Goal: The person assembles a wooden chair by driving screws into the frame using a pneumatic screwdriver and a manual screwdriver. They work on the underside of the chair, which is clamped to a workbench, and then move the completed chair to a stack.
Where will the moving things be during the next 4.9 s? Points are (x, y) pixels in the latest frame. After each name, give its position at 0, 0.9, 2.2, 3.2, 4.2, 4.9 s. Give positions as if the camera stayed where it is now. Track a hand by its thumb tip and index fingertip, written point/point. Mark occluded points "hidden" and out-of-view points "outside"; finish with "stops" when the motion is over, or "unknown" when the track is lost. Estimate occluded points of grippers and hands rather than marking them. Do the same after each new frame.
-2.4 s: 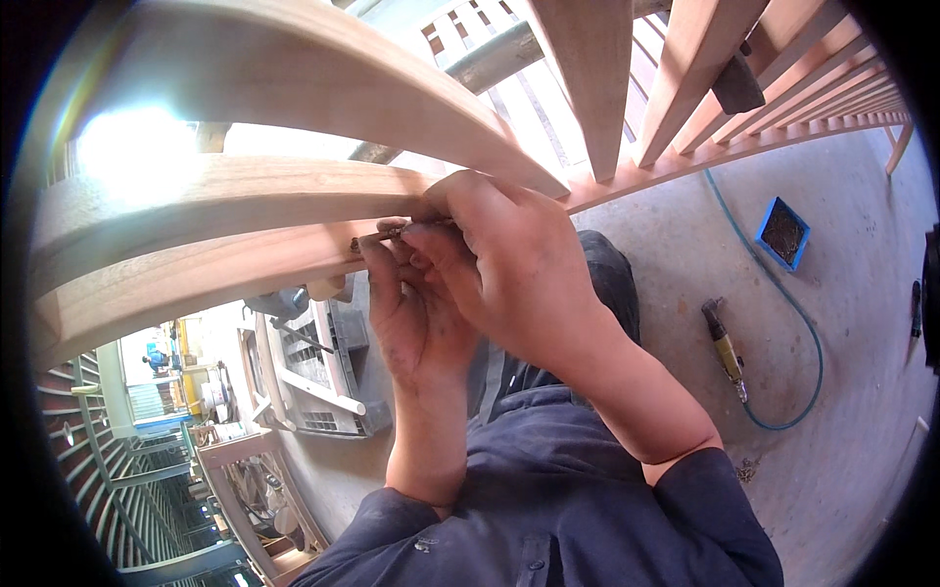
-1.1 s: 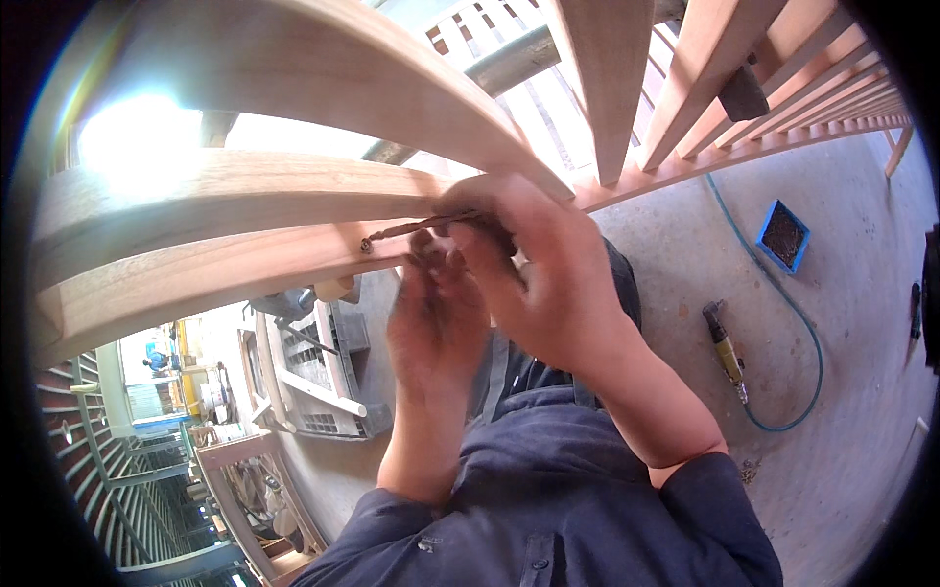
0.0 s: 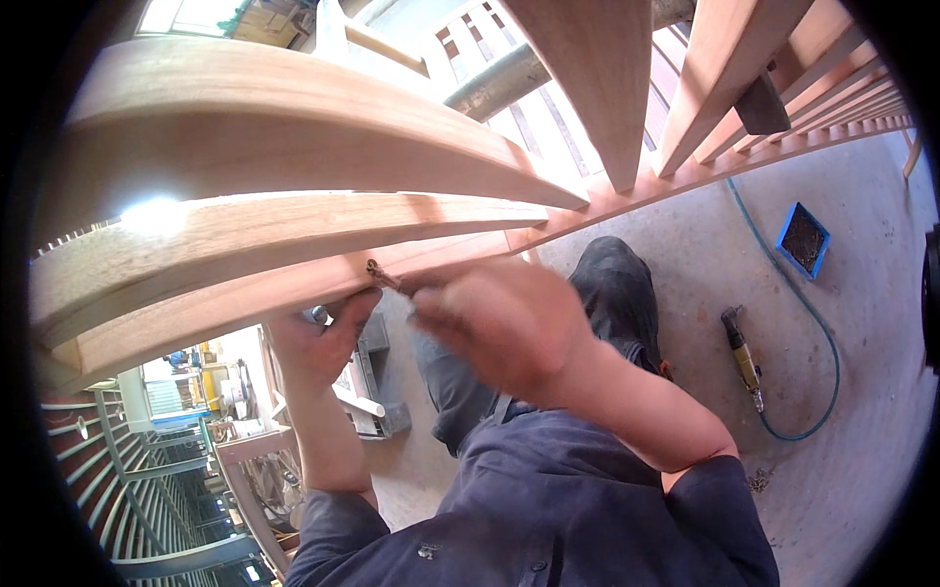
long metal screwdriver bit: (399, 286) (422, 252) (408, 258) (412, 265) (401, 266) (391, 266)
left hand: (368, 295)/(319, 255) (385, 290)/(338, 254) stops
right hand: (428, 330)/(422, 306) (437, 251)/(449, 244) (441, 246)/(480, 249) (436, 273)/(442, 255) (430, 279)/(432, 260) (439, 280)/(418, 254)

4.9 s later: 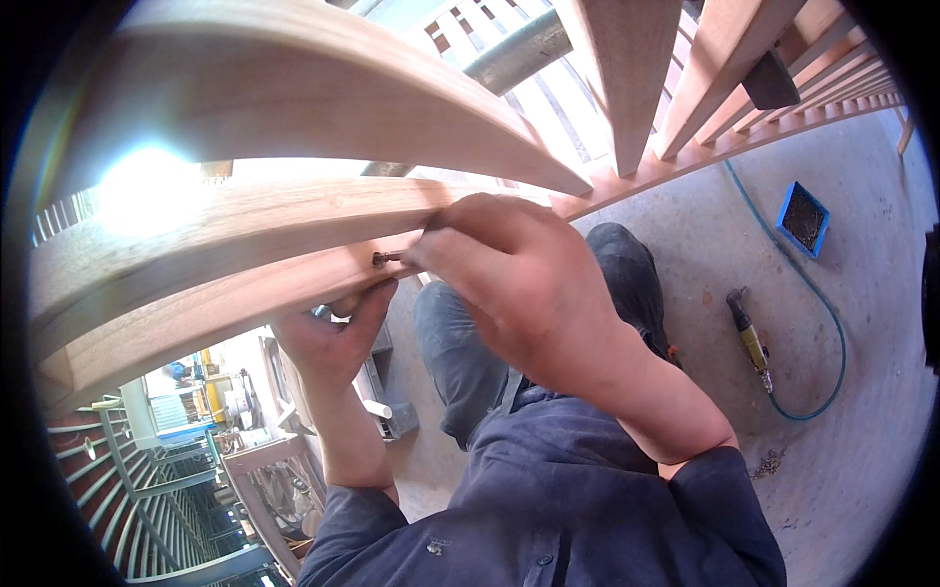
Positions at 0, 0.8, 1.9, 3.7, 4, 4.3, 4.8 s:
thin brass screw: hidden hidden hidden (744, 465) (723, 453) (682, 430) (407, 263)
right hand: (449, 270)/(426, 242) (447, 271)/(437, 252) (438, 266)/(436, 248) (741, 454)/(745, 453) (730, 452)/(736, 446) (749, 404)/(758, 396) (434, 278)/(435, 255)

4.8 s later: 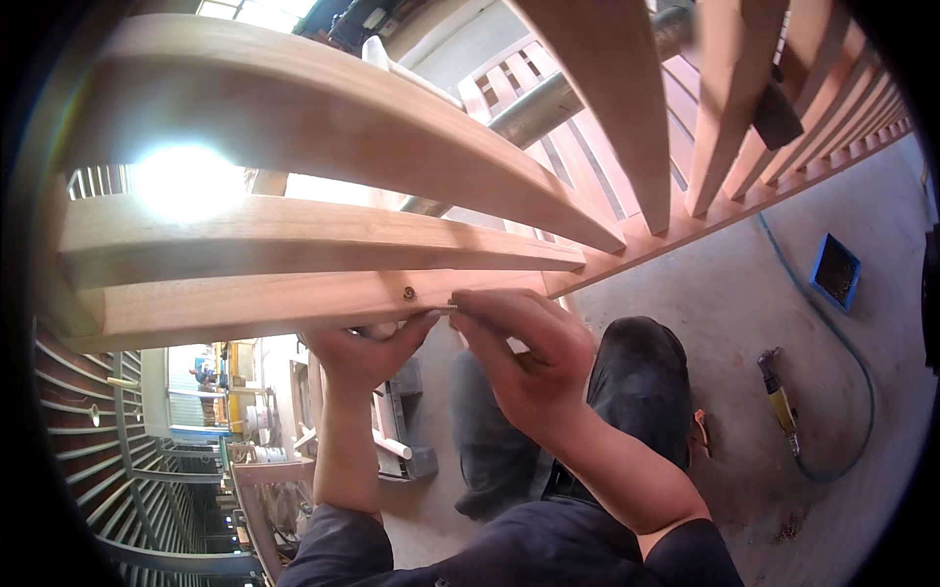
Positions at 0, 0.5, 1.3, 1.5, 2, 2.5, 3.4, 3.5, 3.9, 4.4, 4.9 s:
thin brass screw: (444, 308) (418, 297) (415, 297) (418, 305) (435, 304) (577, 319) (725, 334) (730, 340) (752, 367) (778, 404) (509, 321)
left hand: (431, 316)/(369, 271) (431, 323)/(339, 270) (427, 319)/(355, 272) (432, 320)/(372, 279) (435, 317)/(377, 279) (443, 310)/(384, 266) (424, 294)/(360, 244) (417, 287)/(353, 241) (395, 270)/(341, 239) (409, 288)/(352, 248) (398, 339)/(357, 282)
right hand: (469, 326)/(472, 303) (445, 314)/(439, 285) (444, 321)/(432, 291) (449, 325)/(443, 307) (456, 325)/(466, 317) (453, 312)/(459, 299) (734, 347)/(730, 343) (769, 347)/(761, 350) (804, 366)/(800, 367) (787, 417)/(792, 390) (526, 328)/(534, 309)

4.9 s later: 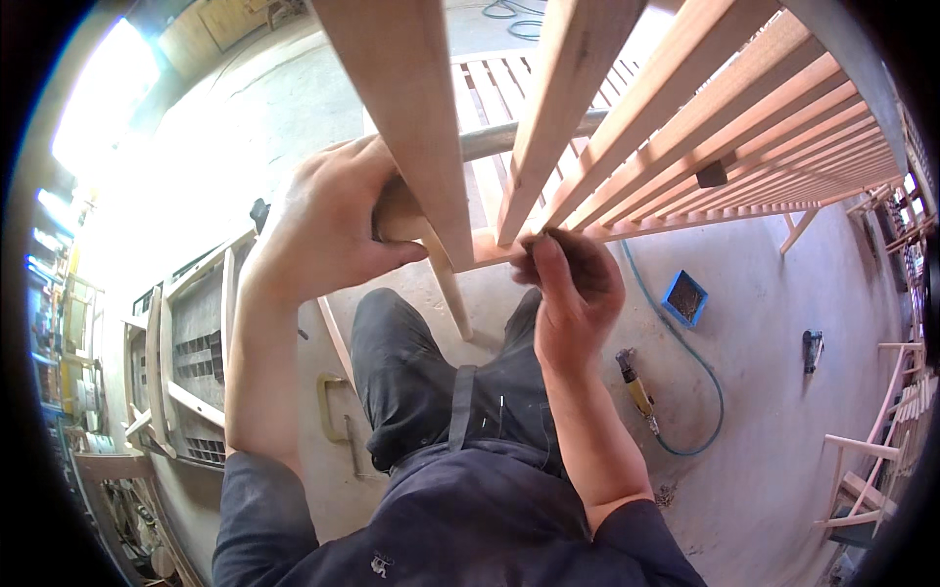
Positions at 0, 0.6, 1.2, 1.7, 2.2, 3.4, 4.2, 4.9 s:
thin brass screw: (526, 244) (487, 203) hidden hidden hidden hidden hidden hidden
left hand: (409, 245)/(416, 168) (418, 246)/(423, 179) (420, 237)/(427, 165) (422, 235)/(432, 166) (404, 229)/(412, 167) (391, 159)/(352, 134) (467, 237)/(433, 151) (459, 235)/(418, 191)
right hand: (547, 247)/(548, 238) (507, 202)/(501, 193) (486, 202)/(480, 193) (492, 205)/(480, 192) (482, 218)/(476, 198) (565, 426)/(567, 419) (529, 221)/(522, 207) (501, 217)/(502, 219)

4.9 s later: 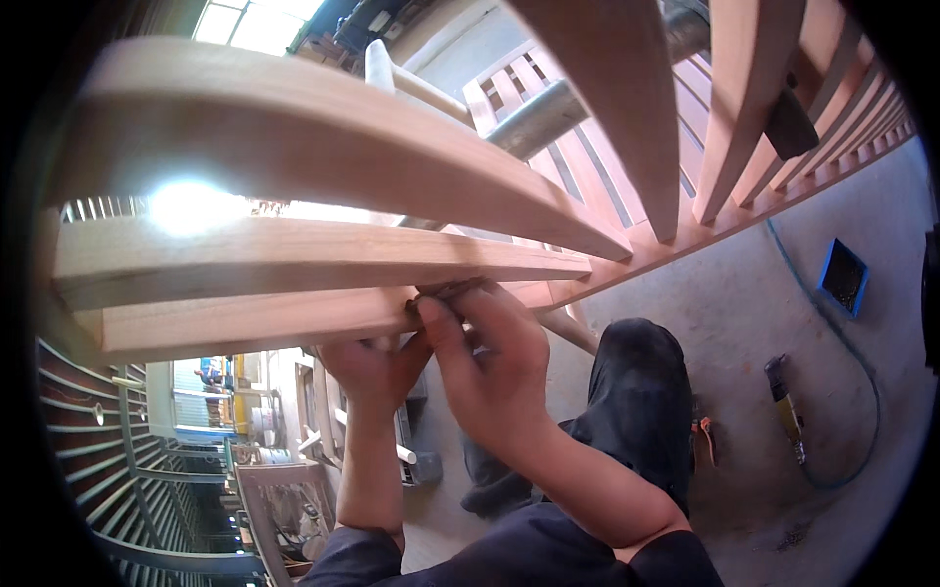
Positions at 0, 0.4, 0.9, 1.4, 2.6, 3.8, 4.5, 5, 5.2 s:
long metal screwdriver bit: (452, 289) (463, 280) (479, 271) (476, 275) (467, 280) (463, 279) (445, 268) (421, 245) (420, 227)
left hand: (440, 314)/(385, 283) (450, 309)/(387, 263) (447, 311)/(373, 277) (445, 317)/(364, 275) (436, 319)/(366, 277) (468, 294)/(299, 295) (432, 270)/(307, 273) (414, 257)/(333, 239) (411, 264)/(323, 248)
right hand: (431, 311)/(441, 309) (427, 290)/(440, 308) (436, 275)/(451, 281) (454, 279)/(452, 284) (438, 282)/(441, 281) (460, 290)/(459, 286) (473, 270)/(478, 257) (470, 257)/(495, 255) (566, 303)/(577, 290)

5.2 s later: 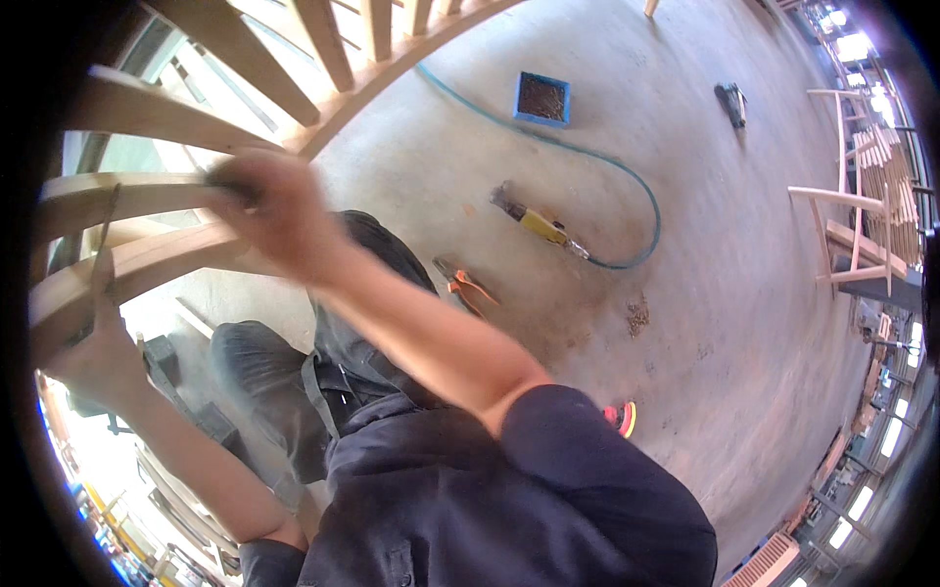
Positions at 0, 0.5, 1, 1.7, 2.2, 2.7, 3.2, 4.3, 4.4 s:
long metal screwdriver bit: (109, 217) (137, 219) (112, 246) (157, 197) (156, 195) (182, 173) (161, 188) (149, 200) (149, 200)
orange-handled pliers: (464, 285) (465, 289) (293, 287) (153, 292) (149, 297) (159, 317) (142, 346) (140, 358) (147, 352)
left hand: (110, 254)/(54, 289) (129, 253)/(63, 290) unknown
right hand: (228, 201)/(236, 187) (473, 304)/(485, 292) (346, 277)/(317, 252) (241, 250)/(220, 225) (238, 254)/(209, 226) (257, 329)/(251, 289) (238, 350)/(255, 296) (145, 166)/(163, 161) (144, 167)/(162, 163)

